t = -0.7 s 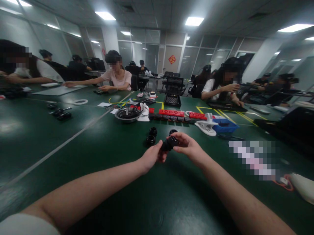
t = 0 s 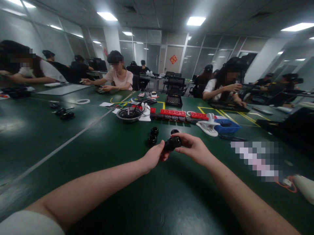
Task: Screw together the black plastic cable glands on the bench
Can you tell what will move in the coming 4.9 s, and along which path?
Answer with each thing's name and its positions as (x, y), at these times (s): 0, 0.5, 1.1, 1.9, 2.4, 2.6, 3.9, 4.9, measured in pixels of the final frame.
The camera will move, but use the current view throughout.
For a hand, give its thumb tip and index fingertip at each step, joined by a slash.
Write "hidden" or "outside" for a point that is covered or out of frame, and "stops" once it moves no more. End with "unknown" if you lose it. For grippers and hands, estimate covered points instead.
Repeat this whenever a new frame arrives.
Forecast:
black plastic cable gland: (169, 145) (169, 145) (170, 145) (170, 147) (168, 152) (170, 150) (174, 147) (168, 140)
black plastic cable gland: (153, 140) (153, 140) (153, 140) (153, 140) (153, 140) (153, 140) (150, 140) (160, 139)
black gland cap nut: (176, 142) (176, 143) (182, 144) (182, 137) (171, 149) (172, 147) hidden hidden
left hand: (214, 135)/(218, 150) (216, 137)/(218, 149) (216, 135)/(220, 147) (221, 145)/(222, 141) (222, 154)/(218, 154) (221, 149)/(218, 145) (194, 124)/(193, 122) (202, 120)/(204, 119)
right hand: (225, 149)/(221, 134) (224, 151)/(221, 136) (230, 148)/(225, 136) (229, 141)/(227, 132) (223, 155)/(216, 143) (219, 155)/(216, 143) (231, 131)/(234, 127) (217, 129)/(218, 126)

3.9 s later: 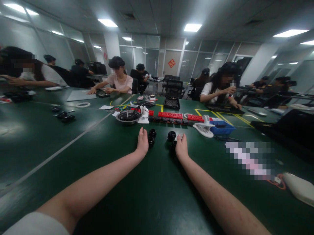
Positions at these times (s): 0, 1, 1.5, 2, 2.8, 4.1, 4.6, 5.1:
black plastic cable gland: (173, 148) (168, 141) (173, 141) (170, 138) (166, 144) stops
black plastic cable gland: (153, 133) (160, 134) (166, 132) (163, 132) (163, 135) (162, 132) (127, 144) (139, 184)
black plastic cable gland: (151, 141) (160, 140) (165, 139) (163, 138) (158, 143) stops
left hand: (192, 126)/(191, 124) (200, 122)/(202, 121) (191, 126)/(195, 125) (200, 118)/(206, 121) (201, 125)/(202, 119) (205, 132)/(208, 123) (178, 144)/(179, 134) (194, 196)/(202, 174)
right hand: (227, 132)/(230, 129) (214, 131)/(215, 128) (228, 131)/(225, 130) (221, 130)/(222, 126) (229, 129)/(227, 128) (227, 129)/(223, 130) (226, 129)/(225, 130) unknown

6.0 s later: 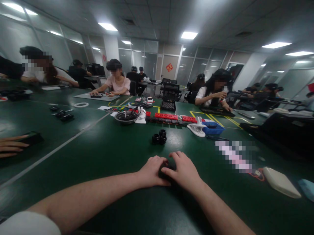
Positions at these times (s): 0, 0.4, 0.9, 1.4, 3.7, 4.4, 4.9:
black plastic cable gland: (165, 170) (162, 173) (159, 178) (159, 179) (165, 166) (169, 168) (167, 168)
black gland cap nut: (170, 164) (166, 170) (165, 178) (163, 180) (170, 166) (178, 163) (180, 159)
left hand: (218, 186)/(218, 163) (219, 184)/(213, 169) (219, 184)/(214, 169) (220, 185)/(215, 168) (219, 184)/(213, 168) (218, 181)/(213, 168) (217, 177)/(213, 167)
right hand: (212, 166)/(217, 158) (211, 171)/(218, 166) (220, 179)/(209, 171) (220, 175)/(211, 174) unknown

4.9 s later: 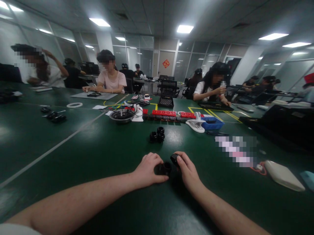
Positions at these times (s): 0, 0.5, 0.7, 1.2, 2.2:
black gland cap nut: (175, 159) (167, 168) (167, 166) (168, 166) (167, 170)
right hand: (227, 155)/(223, 155) (219, 174)/(214, 155) (216, 168)/(220, 149) (216, 173)/(212, 158) (208, 171)/(213, 151)

